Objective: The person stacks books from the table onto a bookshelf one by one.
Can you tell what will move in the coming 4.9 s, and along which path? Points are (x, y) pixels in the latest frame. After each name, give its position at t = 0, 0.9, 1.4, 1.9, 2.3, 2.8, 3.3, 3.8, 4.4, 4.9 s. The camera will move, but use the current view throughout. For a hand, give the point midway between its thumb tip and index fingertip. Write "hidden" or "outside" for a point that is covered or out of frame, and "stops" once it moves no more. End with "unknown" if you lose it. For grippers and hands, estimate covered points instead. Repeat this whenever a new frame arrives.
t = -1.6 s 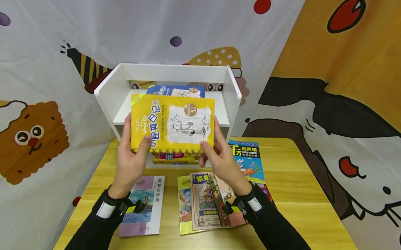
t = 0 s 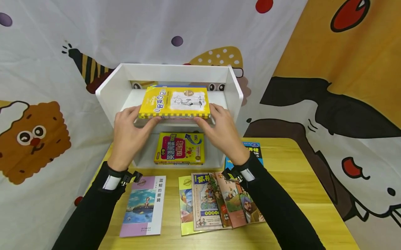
blue and black book with a rabbit: (253, 152) (253, 152) (253, 152) (253, 152) (253, 152) (253, 152) (253, 152) (253, 152) (246, 164) (244, 164)
left hand: (154, 113) (154, 113) (153, 113) (146, 120) (158, 140) (169, 178) (173, 199) stops
right hand: (201, 112) (199, 106) (200, 108) (209, 117) (211, 146) (219, 176) (242, 176) (266, 160) (263, 164) (263, 164)

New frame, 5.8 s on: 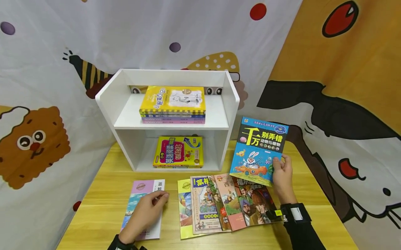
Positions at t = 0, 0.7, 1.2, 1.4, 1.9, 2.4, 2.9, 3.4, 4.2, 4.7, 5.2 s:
blue and black book with a rabbit: (259, 151) (226, 171) (213, 190) (209, 187) (201, 172) (195, 167) (190, 172) (183, 166) (179, 163) (179, 164) (180, 159)
left hand: (169, 195) (180, 167) (190, 170) (186, 168) (172, 162) (163, 160) (161, 165) (159, 161) (159, 162) (164, 172) (163, 170)
right hand: (280, 157) (253, 162) (227, 174) (228, 172) (244, 163) (233, 171) (224, 171) (214, 164) (204, 164) (202, 171) (200, 169)

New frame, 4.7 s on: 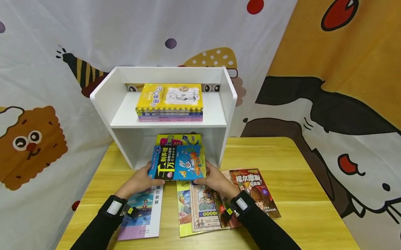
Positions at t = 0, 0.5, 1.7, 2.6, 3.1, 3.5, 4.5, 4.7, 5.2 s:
blue and black book with a rabbit: (177, 162) (177, 158) (176, 145) stops
lilac and white book with a sea picture: (143, 206) (143, 206) (143, 206) (143, 206) (143, 206) (143, 206) (141, 208) (144, 207) (150, 201)
left hand: (162, 171) (161, 169) (159, 164) (156, 169) (158, 171) (152, 183) (137, 202) (139, 200) (146, 189)
right hand: (201, 169) (199, 167) (200, 160) (201, 161) (205, 165) (207, 180) (204, 189) stops

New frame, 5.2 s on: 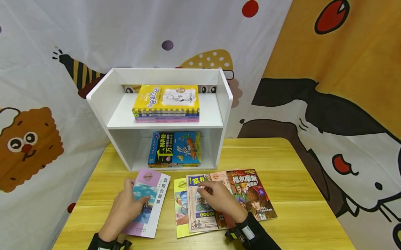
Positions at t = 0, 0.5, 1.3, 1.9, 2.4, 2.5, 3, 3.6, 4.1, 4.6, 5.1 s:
lilac and white book with a sea picture: (147, 201) (153, 180) (167, 175) (178, 176) (180, 181) (179, 181) (173, 167) (165, 152) (164, 120) (165, 114) (166, 109)
left hand: (143, 190) (150, 172) (163, 170) (151, 158) (160, 164) (159, 164) (147, 159) (133, 150) (133, 121) (139, 116) (141, 117)
right hand: (199, 189) (193, 185) (189, 179) (199, 171) (199, 170) (199, 169) (209, 158) (203, 158) (203, 124) (201, 111) (200, 114)

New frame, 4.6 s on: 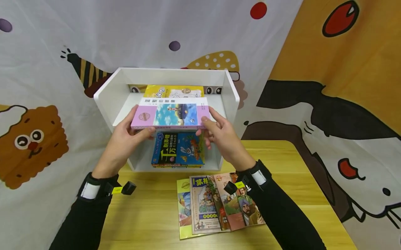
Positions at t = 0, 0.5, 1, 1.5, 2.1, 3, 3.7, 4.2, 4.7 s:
lilac and white book with a sea picture: (171, 114) (172, 109) (173, 103) (173, 98) stops
dark red Sherlock Holmes book: (249, 208) (249, 208) (249, 208) (249, 208) (249, 208) (249, 208) (249, 208) (248, 197) (249, 198)
left hand: (146, 116) (147, 117) (150, 113) (150, 109) (150, 107) (165, 143) (180, 187) stops
right hand: (208, 112) (206, 116) (200, 110) (197, 106) (197, 106) (219, 140) (253, 176) (260, 183) (257, 187)

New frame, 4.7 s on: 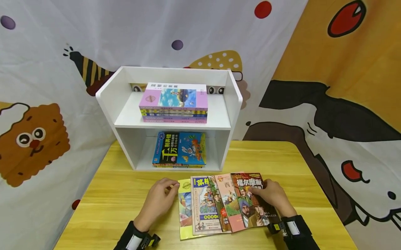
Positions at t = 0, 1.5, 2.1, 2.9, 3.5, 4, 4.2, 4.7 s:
dark red Sherlock Holmes book: (254, 200) (232, 198) (218, 193) (202, 164) (196, 163) (188, 160) (186, 158) (184, 160)
left hand: (180, 186) (207, 165) (201, 165) (170, 149) (166, 155) (163, 153) (162, 152) (162, 157)
right hand: (259, 189) (230, 168) (225, 166) (235, 160) (223, 167) (213, 160) (209, 156) (202, 163)

